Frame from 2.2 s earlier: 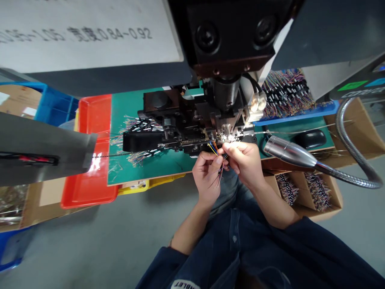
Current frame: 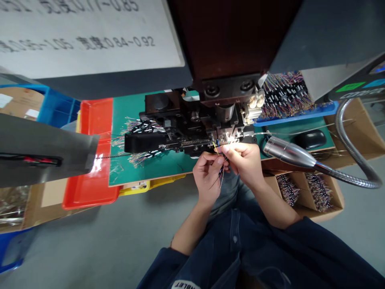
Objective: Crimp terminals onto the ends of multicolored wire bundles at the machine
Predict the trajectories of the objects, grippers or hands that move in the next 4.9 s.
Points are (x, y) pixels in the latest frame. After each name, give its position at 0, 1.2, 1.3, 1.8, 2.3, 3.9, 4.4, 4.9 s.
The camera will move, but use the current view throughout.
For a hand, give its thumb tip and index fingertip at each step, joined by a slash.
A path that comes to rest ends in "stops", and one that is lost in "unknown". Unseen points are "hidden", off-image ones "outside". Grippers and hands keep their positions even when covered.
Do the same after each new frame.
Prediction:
multicolored wire bundle: (221, 160) (224, 160) (223, 160) (225, 161) (232, 168) hidden hidden hidden
left hand: (221, 157)/(220, 161) (223, 158)/(220, 162) (222, 158)/(220, 162) (223, 158)/(221, 161) (232, 166)/(226, 166) (234, 175)/(234, 173) (160, 158)/(153, 151) (158, 168)/(155, 166)
right hand: (219, 145)/(217, 157) (221, 144)/(217, 157) (222, 143)/(216, 154) (220, 143)/(216, 154) (225, 183)/(227, 180) unknown

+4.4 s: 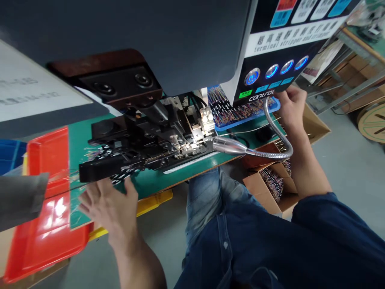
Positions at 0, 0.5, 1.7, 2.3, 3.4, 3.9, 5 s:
multicolored wire bundle: hidden (125, 189) (202, 194) (195, 184) (199, 178) (200, 182) (189, 170)
left hand: (130, 182)/(120, 176) (127, 192)/(124, 192) (195, 182)/(196, 185) (185, 180)/(185, 186) (203, 182)/(200, 184) (205, 187)/(201, 191) (190, 168)/(187, 170)

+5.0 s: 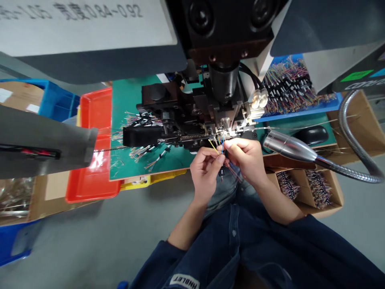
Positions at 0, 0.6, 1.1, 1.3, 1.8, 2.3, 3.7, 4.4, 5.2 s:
multicolored wire bundle: (221, 158) (220, 158) (221, 158) (220, 158) (220, 157) (225, 162) (229, 186) (234, 191) (233, 191)
dark-handled scissors: hidden hidden hidden hidden hidden hidden (284, 170) (269, 191) (268, 191)
left hand: (223, 156)/(219, 157) (219, 154)/(216, 156) (220, 154)/(216, 159) (219, 153)/(216, 157) (219, 154)/(216, 158) (224, 159)/(222, 160) (232, 182)/(226, 183) (235, 187)/(232, 187) (235, 187)/(231, 187)
right hand: (223, 141)/(218, 151) (222, 140)/(215, 149) (222, 140)/(217, 150) (222, 138)/(217, 150) (221, 139)/(216, 149) (225, 149)/(219, 154) (274, 170)/(275, 169) (258, 201)/(278, 199) (259, 203)/(279, 199)

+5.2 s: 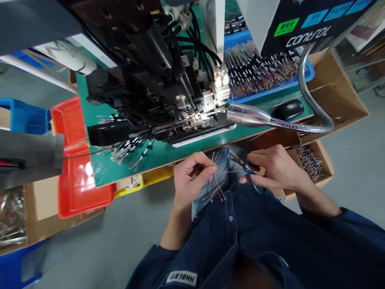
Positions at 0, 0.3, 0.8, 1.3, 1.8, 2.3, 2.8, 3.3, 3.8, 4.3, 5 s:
multicolored wire bundle: (214, 172) (214, 172) (216, 170) (222, 170) (241, 166) (300, 151) (251, 161) (218, 160) (209, 166) (200, 150) (197, 142)
dark-handled scissors: (247, 166) (246, 166) (248, 166) (252, 167) (266, 166) (317, 164) (274, 135) (259, 108) stops
left hand: (215, 168)/(211, 169) (215, 167)/(211, 168) (217, 166)/(213, 168) (223, 167)/(219, 167) (243, 160)/(238, 161) (310, 144)/(301, 145) (253, 159)/(247, 159) (217, 156)/(215, 159) (209, 158)/(208, 163) (201, 149)/(200, 153) (198, 139)/(196, 149)
right hand: (239, 179)/(259, 173) (239, 178)/(261, 172) (240, 177)/(263, 174) (246, 179)/(266, 175) (261, 175)/(278, 176) (325, 159)/(320, 175) (278, 136)/(283, 140) (234, 141)/(230, 141) (239, 131)/(239, 142) (199, 145)/(194, 143) (194, 134)/(192, 140)

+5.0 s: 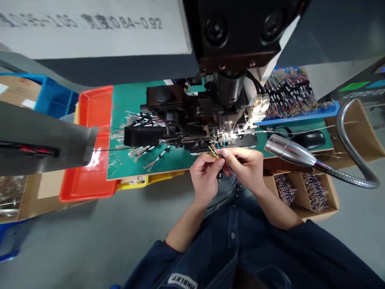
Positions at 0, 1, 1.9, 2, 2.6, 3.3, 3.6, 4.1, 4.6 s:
left hand: (224, 158)/(217, 165) (218, 153)/(216, 157) (219, 154)/(214, 158) (219, 154)/(214, 158) (223, 156)/(218, 160) (220, 154)/(215, 158) (223, 156)/(218, 160) stops
right hand: (221, 151)/(216, 156) (222, 142)/(216, 149) (223, 140)/(217, 150) (223, 140)/(217, 150) (221, 145)/(217, 153) (222, 140)/(216, 150) (219, 145)/(216, 153) (222, 140)/(216, 151) (220, 143)/(216, 152)

